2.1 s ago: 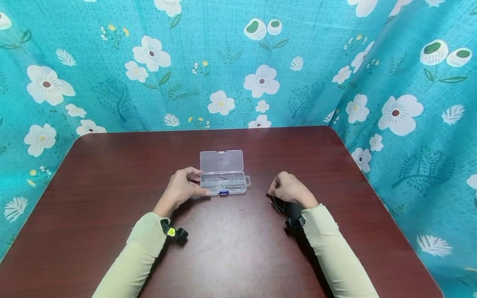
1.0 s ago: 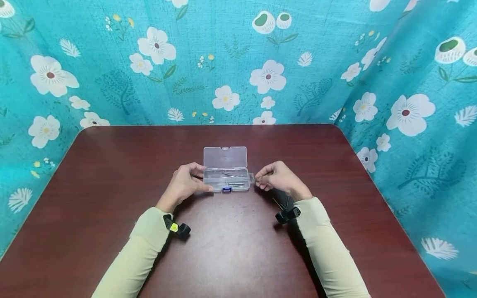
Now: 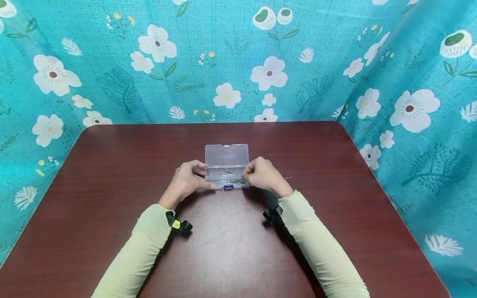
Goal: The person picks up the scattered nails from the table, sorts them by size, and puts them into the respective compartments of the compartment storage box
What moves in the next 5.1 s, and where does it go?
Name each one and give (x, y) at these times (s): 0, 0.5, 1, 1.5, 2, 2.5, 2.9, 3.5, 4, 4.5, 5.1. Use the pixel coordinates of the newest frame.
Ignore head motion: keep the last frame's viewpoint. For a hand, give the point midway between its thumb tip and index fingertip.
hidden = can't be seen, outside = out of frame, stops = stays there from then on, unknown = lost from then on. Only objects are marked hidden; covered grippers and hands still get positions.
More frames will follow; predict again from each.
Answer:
long steel nail: (280, 202) (280, 202) (280, 202) (279, 200) (279, 203) (280, 200) (269, 186) (246, 176) (240, 181) (238, 180) hidden
right hand: (249, 180) (254, 180) (273, 191) (286, 202) (291, 208) (291, 203) (279, 191) (259, 178) (260, 178) (258, 176) (264, 176)

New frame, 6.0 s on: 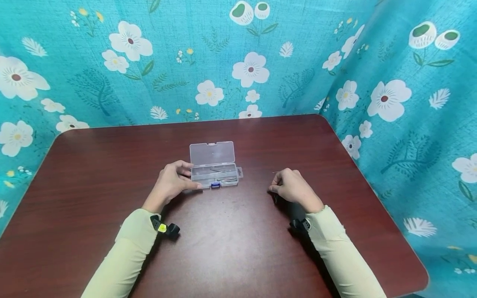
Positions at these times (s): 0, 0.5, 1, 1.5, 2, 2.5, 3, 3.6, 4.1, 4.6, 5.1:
long steel nail: (276, 199) (276, 199) (276, 194) (278, 192) (277, 192) (276, 191) (271, 183) (246, 176) (229, 176) (226, 178) hidden
right hand: (275, 190) (281, 206) (284, 203) (287, 199) (285, 196) (287, 194) (283, 184) (259, 175) (241, 176) (237, 175) (250, 178)

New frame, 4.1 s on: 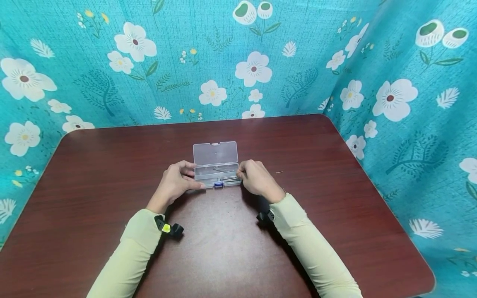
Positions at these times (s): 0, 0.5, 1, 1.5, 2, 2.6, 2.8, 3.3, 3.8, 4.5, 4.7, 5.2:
short thin nail: (266, 189) (266, 189) (266, 189) (266, 189) (266, 188) (262, 179) (254, 175) (234, 172) (213, 174) hidden hidden hidden
right hand: (243, 176) (240, 175) (253, 178) (268, 186) (273, 191) (267, 179) (260, 176) (240, 172) (218, 175) (225, 174) (235, 176) (259, 181)

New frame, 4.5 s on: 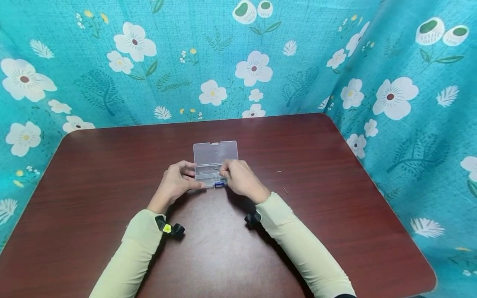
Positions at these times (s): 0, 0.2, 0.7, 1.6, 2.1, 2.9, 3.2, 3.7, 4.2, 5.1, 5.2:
short thin nail: (285, 190) (285, 190) (285, 191) (284, 192) (283, 189) (283, 177) (272, 175) (250, 171) (224, 171) (215, 173) hidden
right hand: (225, 174) (235, 175) (259, 180) (289, 191) (291, 194) (289, 178) (279, 173) (255, 171) (228, 171) (219, 172) (226, 170)

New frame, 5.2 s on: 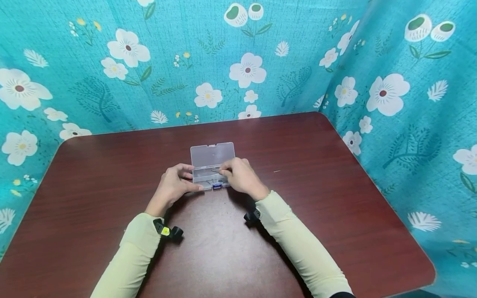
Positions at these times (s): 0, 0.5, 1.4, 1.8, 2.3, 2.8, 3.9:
short thin nail: (277, 171) (277, 171) (277, 171) (276, 173) (272, 169) (258, 165) (206, 174)
right hand: (222, 171) (247, 171) (283, 169) (282, 173) (280, 166) (265, 162) (210, 173)

